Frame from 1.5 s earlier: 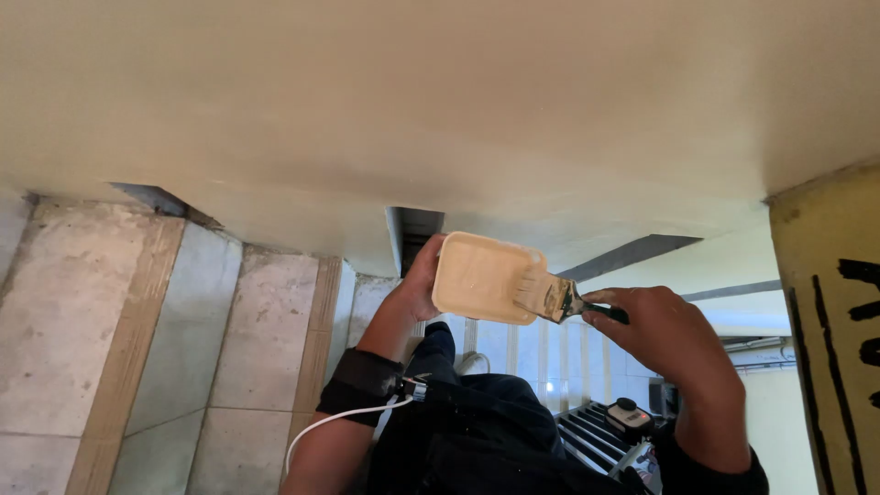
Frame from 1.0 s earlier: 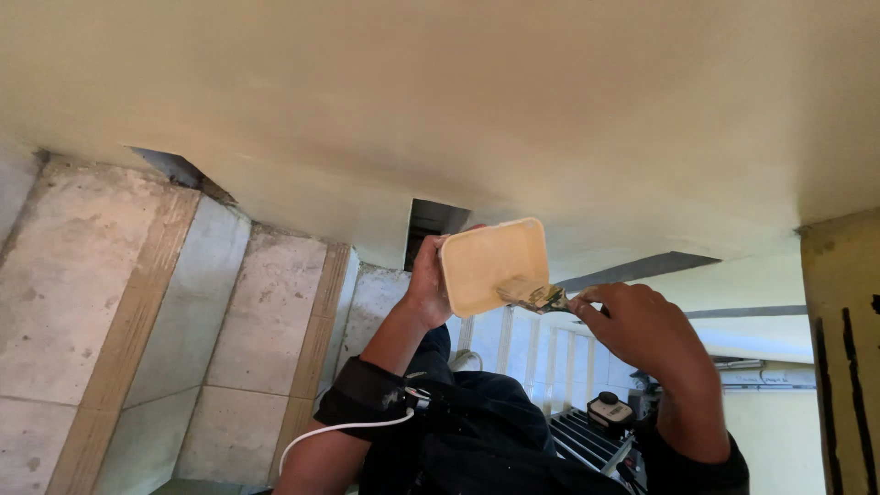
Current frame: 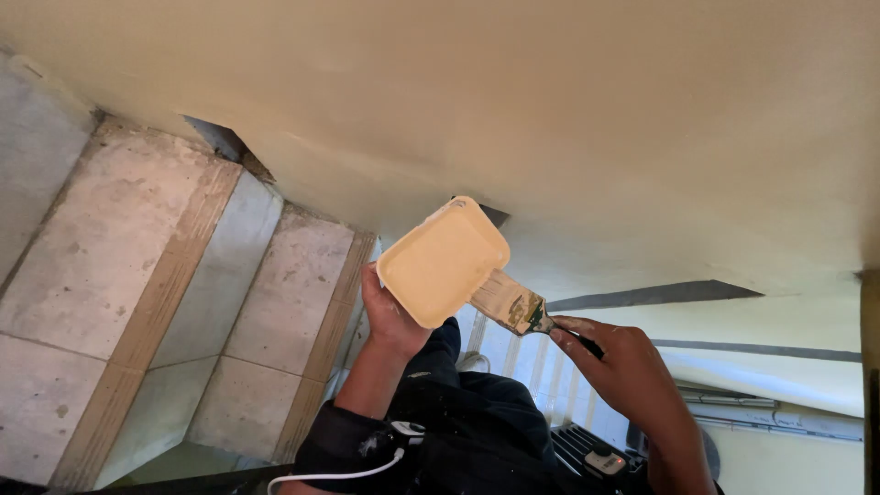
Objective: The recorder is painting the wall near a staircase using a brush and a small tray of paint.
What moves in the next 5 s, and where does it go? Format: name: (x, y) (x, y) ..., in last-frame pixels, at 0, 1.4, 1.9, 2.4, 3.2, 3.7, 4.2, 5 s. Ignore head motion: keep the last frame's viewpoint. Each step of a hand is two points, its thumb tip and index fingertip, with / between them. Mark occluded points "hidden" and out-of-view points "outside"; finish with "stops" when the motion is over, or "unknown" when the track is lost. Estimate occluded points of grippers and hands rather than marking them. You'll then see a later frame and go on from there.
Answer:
cream plastic paint tray: (443, 261) (334, 216) (168, 243) (36, 267) (53, 316) (25, 342) (10, 345) (1, 343)
green-handled paintbrush: (529, 313) (594, 281) (508, 253) (390, 245) (307, 227) (306, 236) (346, 223) (292, 179)
left hand: (378, 258)/(423, 241) (264, 245)/(304, 201) (105, 314)/(130, 243) (3, 381)/outside (26, 433)/(16, 355) (16, 449)/(19, 373) (110, 340)/outside outside
right hand: (554, 335)/(556, 322) (606, 310)/(605, 302) (516, 283)/(509, 284) (390, 287)/(387, 281) (286, 266)/(290, 255) (285, 271)/(286, 263) (312, 256)/(311, 250) (278, 216)/(278, 213)

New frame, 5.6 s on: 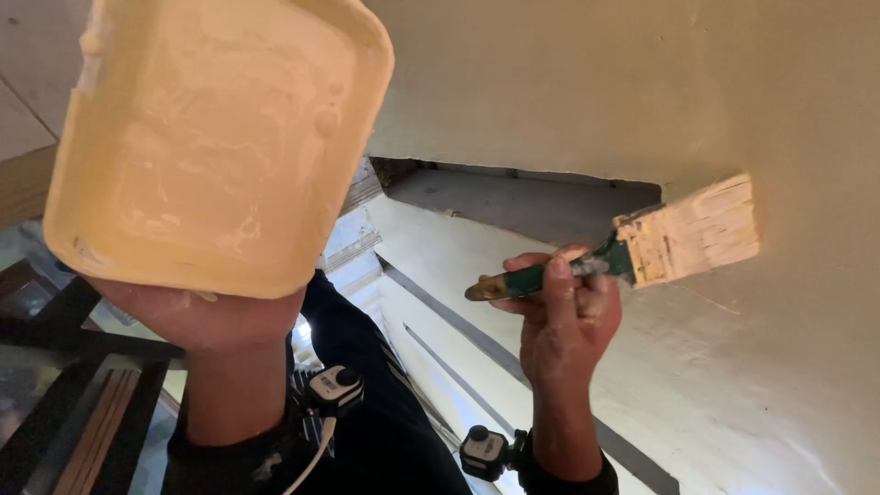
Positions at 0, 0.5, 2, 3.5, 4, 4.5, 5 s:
cream plastic paint tray: (217, 131) (232, 128) (235, 124) (242, 249) (217, 479) outside hidden
green-handled paintbrush: (626, 253) (549, 201) (520, 130) (566, 282) outside outside hidden
left hand: (111, 249)/(150, 154) (166, 249)/(182, 172) (67, 240)/(145, 167) (98, 346)/(165, 257) outside/(132, 471) unknown
right hand: (545, 260)/(541, 250) (521, 213)/(517, 210) (523, 127)/(512, 134) (534, 290)/(524, 286) outside outside unknown

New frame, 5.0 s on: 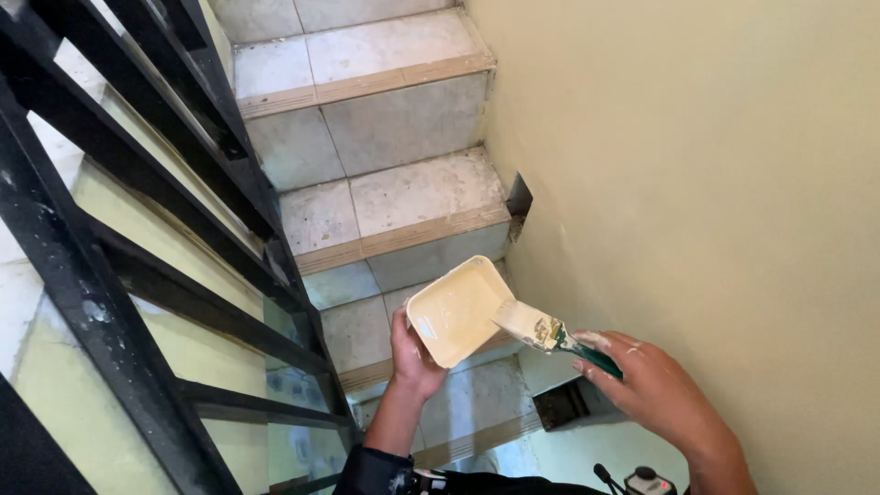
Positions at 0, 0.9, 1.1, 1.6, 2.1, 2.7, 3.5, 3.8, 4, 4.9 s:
cream plastic paint tray: (459, 311) (451, 298) (453, 297) (457, 297) (439, 290) (432, 280) (415, 239) (386, 209) (393, 208) (396, 190)
green-handled paintbrush: (550, 336) (506, 334) (528, 349) (513, 343) (575, 377) (591, 388) (503, 265) (488, 248) (480, 244) (473, 248)
left hand: (405, 303)/(443, 289) (395, 307)/(430, 288) (397, 304)/(432, 286) (402, 302)/(436, 285) (385, 302)/(415, 281) (383, 294)/(411, 273) (374, 257)/(398, 233) (357, 226)/(371, 204) (363, 220)/(379, 203) (362, 207)/(380, 191)
right hand: (580, 365)/(576, 337) (532, 363)/(525, 338) (553, 378)/(545, 353) (544, 353)/(530, 360) (599, 396)/(585, 396) (604, 413)/(598, 403) (498, 279)/(492, 280) (478, 257)/(477, 258) (466, 253)/(469, 256) (467, 250)/(466, 254)

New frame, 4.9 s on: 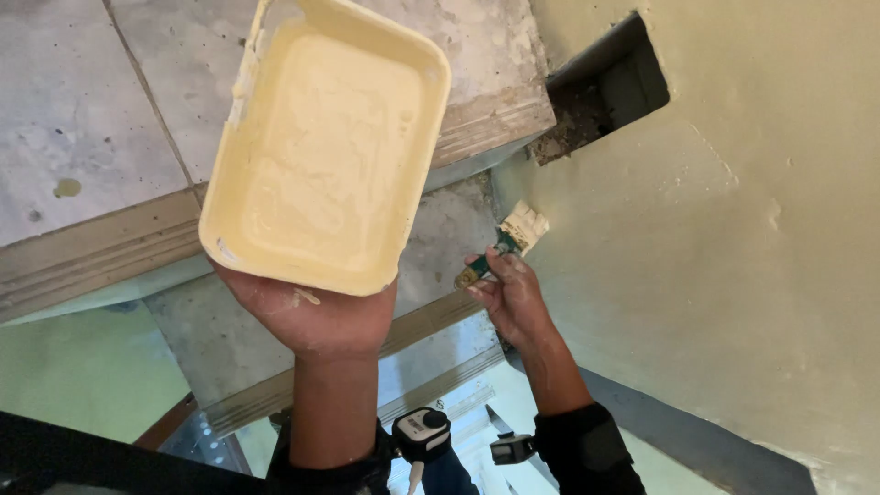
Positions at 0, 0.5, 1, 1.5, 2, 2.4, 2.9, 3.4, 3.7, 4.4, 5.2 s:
cream plastic paint tray: (327, 146) (334, 145) (320, 147) (343, 129) (325, 150) (351, 149) (348, 151) (370, 155) (356, 156) (364, 163) (396, 162)
green-handled paintbrush: (507, 241) (585, 226) (708, 262) (523, 247) (770, 353) (575, 231) (663, 248) (605, 238) (657, 205) (756, 107) (572, 296)
left hand: (210, 235)/(264, 156) (212, 225)/(264, 151) (196, 234)/(251, 158) (212, 220)/(274, 169) (189, 223)/(245, 162) (221, 215)/(281, 147) (214, 217)/(276, 153) (237, 218)/(296, 159) (221, 223)/(289, 158) (229, 227)/(298, 159) (264, 221)/(323, 171)
right hand: (498, 248)/(491, 252) (548, 242)/(549, 240) (626, 257)/(637, 252) (519, 257)/(508, 264) (784, 341)/(783, 331) (547, 248)/(548, 242) (650, 278)/(632, 271) (581, 257)/(579, 245) (608, 226)/(608, 212) (727, 120)/(721, 110) (541, 324)/(540, 308)

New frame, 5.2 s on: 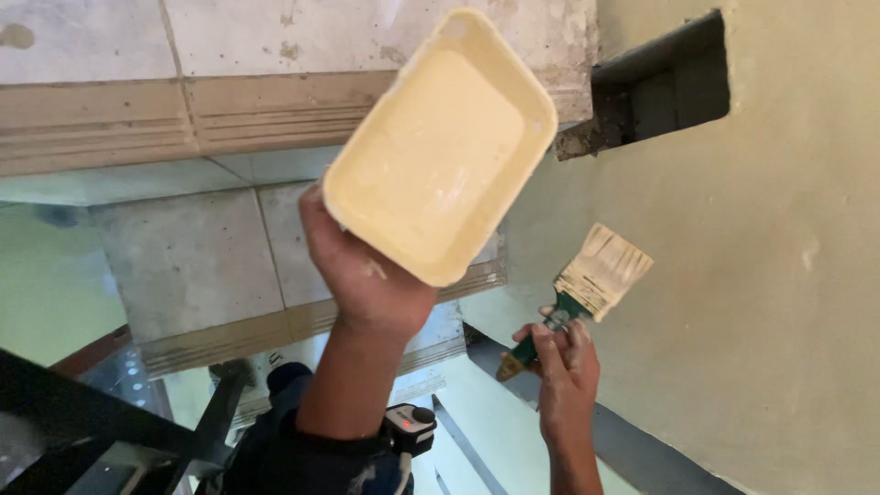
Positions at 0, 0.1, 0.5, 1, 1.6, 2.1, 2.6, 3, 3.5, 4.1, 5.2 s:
cream plastic paint tray: (440, 148) (454, 154) (456, 167) (465, 177) (446, 224) (541, 299) (566, 290) (545, 263) (527, 258) (462, 219) (277, 198)
green-handled paintbrush: (573, 302) (577, 318) (593, 315) (534, 273) (631, 322) (630, 346) (688, 346) (668, 388) (653, 382) (538, 353) (473, 249)
left hand: (310, 188)/(372, 149) (333, 180)/(388, 161) (349, 183)/(409, 139) (355, 189)/(416, 134) (336, 239)/(397, 174) (442, 302)/(499, 235) (458, 285)/(519, 226) (429, 278)/(494, 216) (417, 272)/(478, 207) (332, 238)/(399, 215) (102, 269)/(207, 190)
right hand: (543, 327)/(541, 313) (547, 343)/(548, 328) (570, 350)/(566, 345) (549, 314)/(557, 283) (643, 375)/(660, 332) (707, 397)/(694, 358) (739, 405)/(739, 358) (694, 441)/(707, 409) (701, 427)/(680, 403) (558, 377)/(535, 378) (474, 264)/(466, 266)

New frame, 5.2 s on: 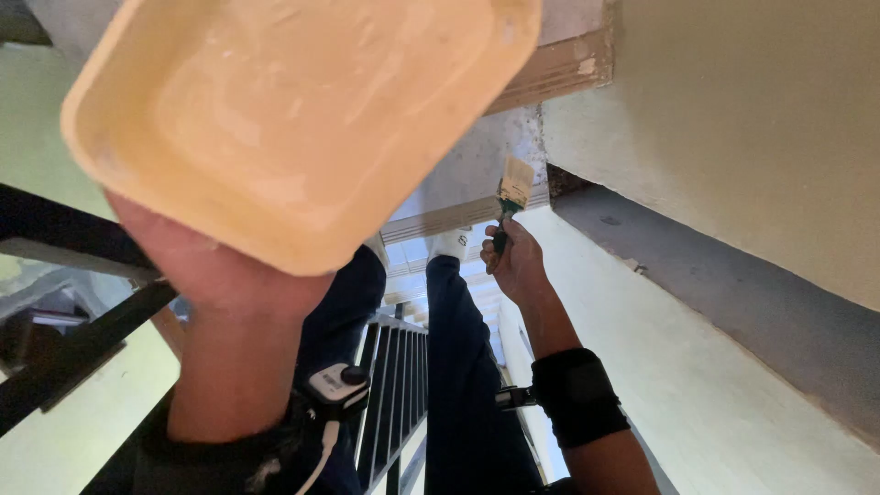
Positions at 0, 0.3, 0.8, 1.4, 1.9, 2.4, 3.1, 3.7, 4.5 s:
cream plastic paint tray: (303, 89) (282, 173) (377, 219) (460, 225) (492, 248) (570, 245) (578, 248) (521, 273) (622, 313)
green-handled paintbrush: (510, 205) (519, 207) (554, 211) (507, 296) (568, 322) (625, 345) (690, 361) (596, 319) (699, 420)
left hand: (98, 141)/(222, 67) (105, 244)/(205, 161) (271, 232)/(335, 175) (341, 244)/(412, 183) (383, 274)/(440, 241) (466, 244)/(513, 247) (489, 236)/(533, 236) (425, 262)/(470, 269) (521, 272)/(565, 283)
right hand: (509, 221)/(501, 223) (521, 219)/(513, 228) (552, 228)/(539, 222) (509, 296)/(499, 304) (540, 316)/(526, 304) (619, 355)/(606, 347) (684, 364)/(670, 356) (592, 322)/(579, 310) (646, 387)/(659, 380)

